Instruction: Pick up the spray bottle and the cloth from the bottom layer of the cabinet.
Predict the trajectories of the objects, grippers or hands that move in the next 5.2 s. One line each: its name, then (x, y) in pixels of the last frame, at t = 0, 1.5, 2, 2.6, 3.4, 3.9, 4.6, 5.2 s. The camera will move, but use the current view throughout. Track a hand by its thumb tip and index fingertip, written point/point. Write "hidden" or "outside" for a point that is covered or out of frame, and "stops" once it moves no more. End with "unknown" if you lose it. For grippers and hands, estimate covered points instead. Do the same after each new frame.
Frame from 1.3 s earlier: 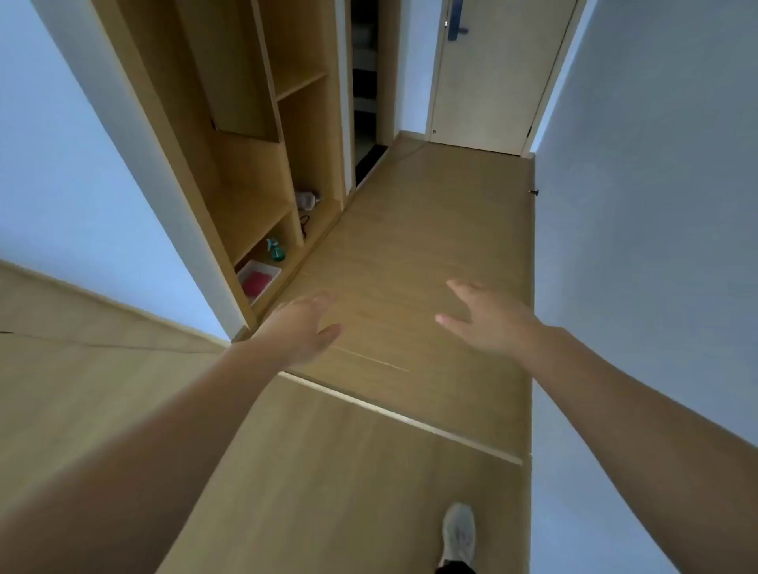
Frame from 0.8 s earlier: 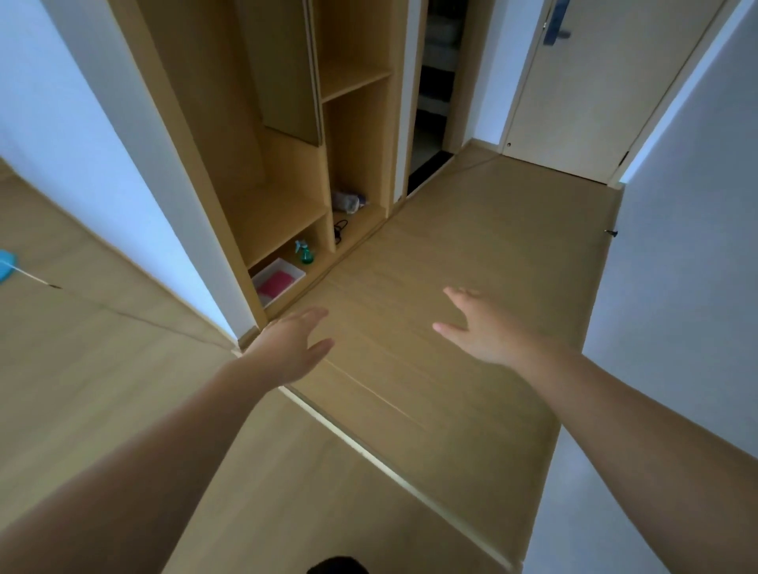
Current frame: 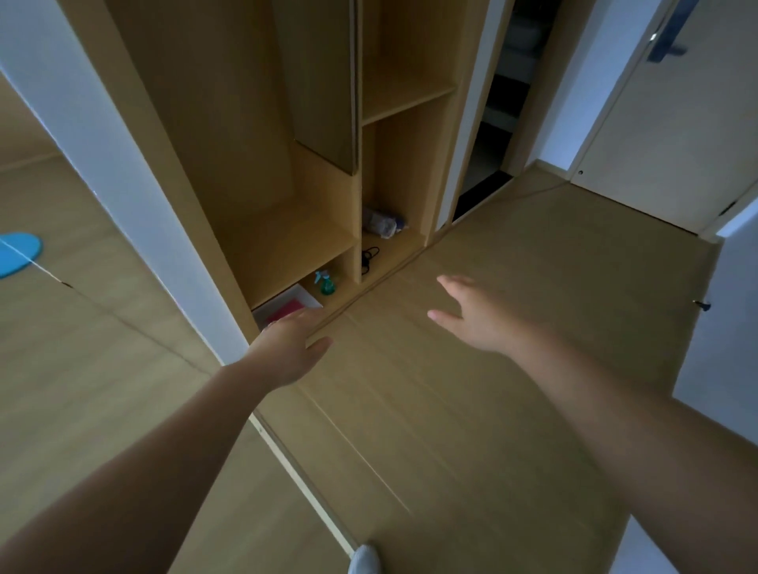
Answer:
green spray bottle: (326, 283) (326, 283) (326, 283) (326, 283) (326, 283) (326, 283) (328, 289) (322, 314)
left hand: (330, 337)/(325, 316) (276, 177)/(262, 166) (272, 170)/(257, 161) (302, 255)/(291, 248) (313, 301)/(305, 293) (313, 301)/(304, 291) (317, 303)/(308, 292) (320, 303)/(313, 302)
right hand: (428, 308)/(439, 269) (319, 150)/(315, 136) (306, 151)/(298, 140) (319, 239)/(311, 231) (330, 292)/(325, 283) (326, 283)/(320, 268) (329, 282)/(325, 279) (321, 302)/(319, 302)

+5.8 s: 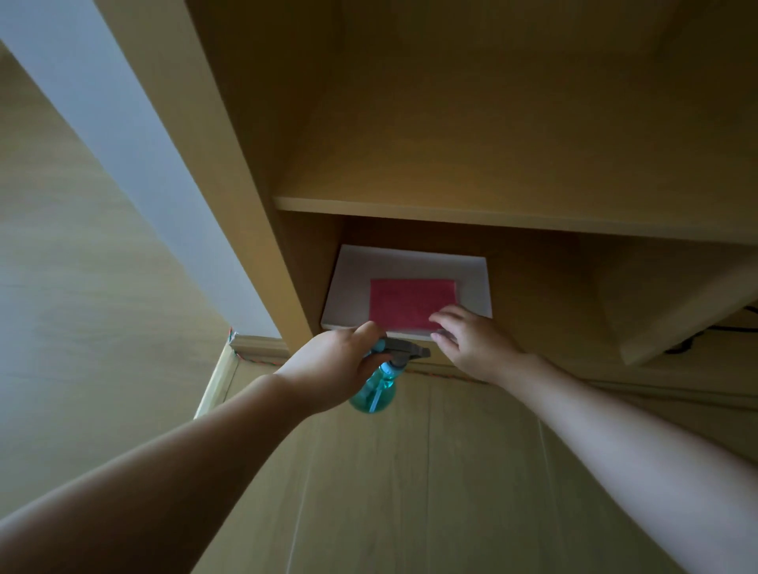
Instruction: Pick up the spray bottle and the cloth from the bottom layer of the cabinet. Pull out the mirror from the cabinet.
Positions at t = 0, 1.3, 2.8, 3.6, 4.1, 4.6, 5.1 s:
green spray bottle: (379, 382) (359, 382) hidden hidden hidden hidden hidden
left hand: (387, 348)/(379, 337) (372, 352)/(373, 340) unknown
right hand: (432, 329)/(429, 311) (438, 289)/(430, 288) unknown

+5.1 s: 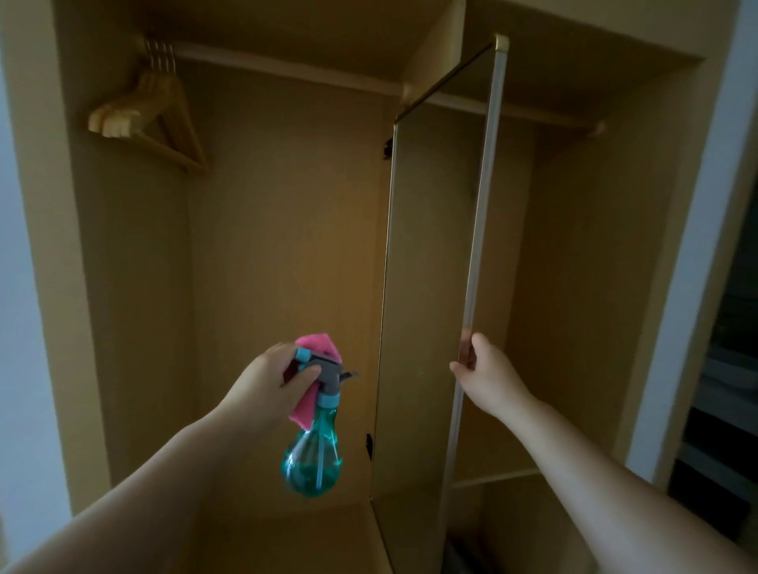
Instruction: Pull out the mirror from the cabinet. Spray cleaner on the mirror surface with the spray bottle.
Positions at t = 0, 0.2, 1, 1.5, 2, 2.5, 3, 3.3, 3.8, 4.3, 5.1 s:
green spray bottle: (319, 434) (321, 444) (391, 426) (425, 424) (443, 461) (504, 499) (593, 478) (575, 450) (480, 279) (487, 258) (552, 272)
pink cloth: (310, 379) (314, 385) (381, 374) (413, 376) (436, 407) (494, 442) (521, 441) (490, 415) (370, 313) (355, 297) (405, 306)
tall framed mirror: (426, 329) (434, 336) (427, 333) (421, 333) (465, 337) stops
left hand: (316, 365)/(315, 370) (320, 371)/(321, 371) (387, 365)/(386, 358) (415, 365)/(414, 367) (440, 398)/(443, 401) (508, 436)/(506, 432) (535, 420)/(528, 423) (501, 408)/(503, 393) (371, 299)/(384, 286) (354, 276)/(369, 254) (404, 291)/(418, 272)
right hand: (451, 360)/(455, 352) (470, 366)/(472, 354) (519, 338)/(517, 323) (510, 329)/(508, 322) (467, 403)/(461, 392) (504, 459)/(505, 442) (560, 420)/(545, 401) (554, 384)/(530, 378) (465, 218)/(452, 219) (473, 208)/(469, 214) (549, 226)/(547, 214)

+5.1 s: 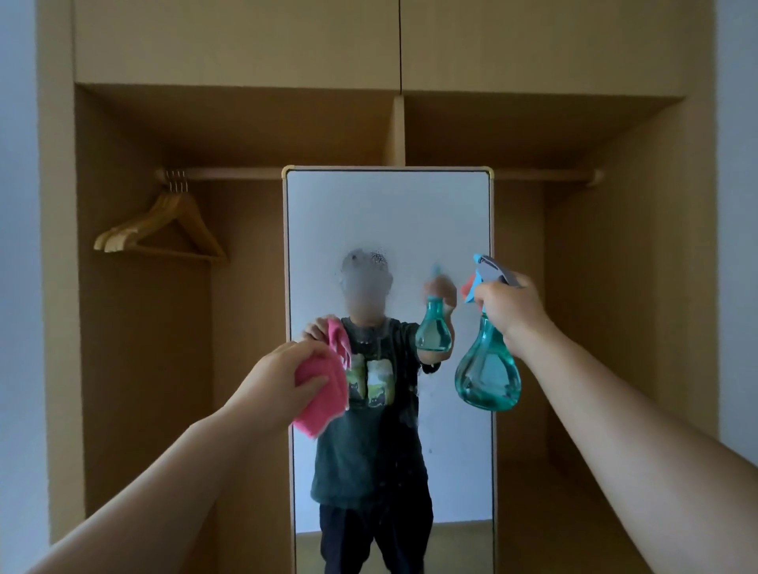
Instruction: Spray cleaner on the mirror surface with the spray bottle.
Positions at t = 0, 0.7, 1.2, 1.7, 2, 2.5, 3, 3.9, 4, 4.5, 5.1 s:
green spray bottle: (488, 347) (532, 394) (544, 491) (520, 489) (490, 489) (441, 492) (414, 492) outside outside outside outside
pink cloth: (321, 392) (340, 415) (331, 475) (313, 483) (285, 497) (251, 512) (231, 521) outside outside outside outside
left hand: (321, 375)/(337, 354) (339, 398)/(354, 378) (332, 457)/(347, 438) (314, 462)/(329, 442) (286, 476)/(302, 450) (253, 490)/(266, 460) (233, 500)/(248, 468) outside/(259, 550) outside/(261, 552) outside outside
right hand: (480, 296)/(471, 285) (514, 343)/(504, 325) (507, 434)/(503, 414) (489, 431)/(485, 418) (458, 434)/(462, 413) (418, 435)/(412, 423) (398, 442)/(381, 432) (360, 548)/(350, 545) (360, 549)/(356, 557) outside/(403, 560) outside/(466, 563)

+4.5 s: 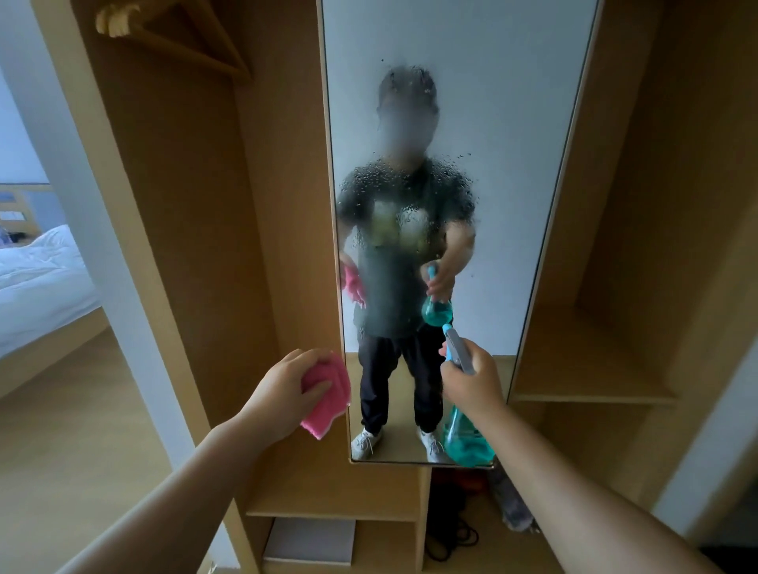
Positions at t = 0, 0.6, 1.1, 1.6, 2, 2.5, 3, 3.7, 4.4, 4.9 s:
green spray bottle: (467, 424) (508, 432) (497, 447) (411, 492) (399, 506) (429, 508) (486, 516) (514, 542) (411, 568) outside
pink cloth: (324, 395) (343, 396) (331, 407) (288, 448) (279, 462) (280, 468) (310, 471) (325, 472) (291, 504) (315, 504)
left hand: (325, 381)/(337, 355) (346, 385)/(358, 365) (334, 394)/(346, 371) (292, 432)/(301, 408) (281, 447)/(291, 423) (281, 452)/(290, 427) (311, 456)/(319, 432) (324, 458)/(330, 433) (295, 489)/(306, 468) (318, 490)/(331, 472)
right hand: (445, 362)/(440, 351) (491, 368)/(496, 359) (470, 383)/(478, 374) (380, 434)/(384, 421) (367, 447)/(371, 438) (401, 447)/(401, 434) (458, 454)/(458, 446) (481, 474)/(483, 467) (385, 505)/(385, 494) (403, 507)/(403, 503)

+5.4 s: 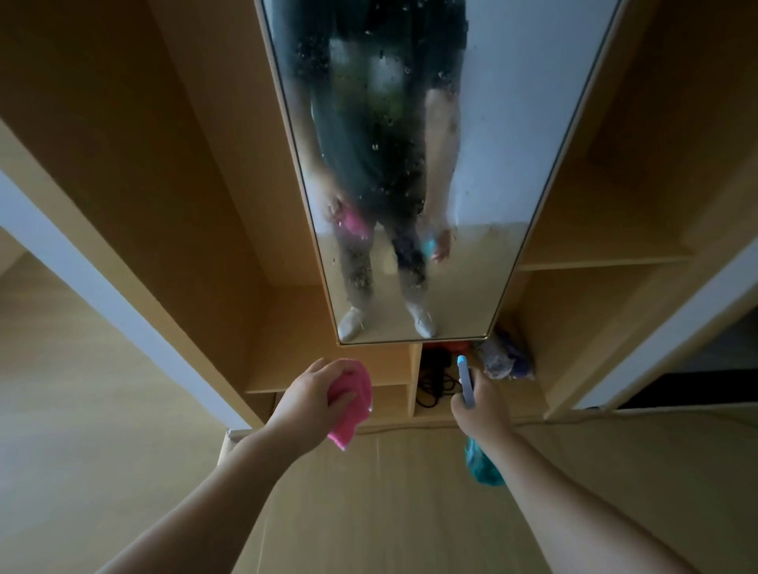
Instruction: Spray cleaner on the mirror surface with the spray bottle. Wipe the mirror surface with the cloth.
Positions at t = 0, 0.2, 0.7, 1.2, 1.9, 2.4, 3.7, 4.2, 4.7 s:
green spray bottle: (481, 454) (498, 461) (540, 400) (609, 340) (638, 297) (719, 226) (669, 207) stops
pink cloth: (351, 402) (369, 402) (447, 382) (551, 327) (602, 269) (646, 247) (654, 227) (675, 202) (614, 194)
left hand: (352, 390)/(367, 379) (372, 389)/(389, 382) (471, 379)/(467, 346) (622, 355)/(569, 329) (657, 308)/(640, 274) (666, 241)/(666, 221) (659, 229)/(662, 205) (674, 202)/(684, 170) (630, 209)/(605, 187)
right hand: (457, 395)/(460, 380) (471, 396)/(472, 386) (518, 348)/(510, 319) (586, 273)/(561, 230) (630, 272)/(639, 249) (721, 206)/(716, 194) (682, 208)/(682, 195) (694, 255)/(674, 210) (658, 170)/(625, 167)

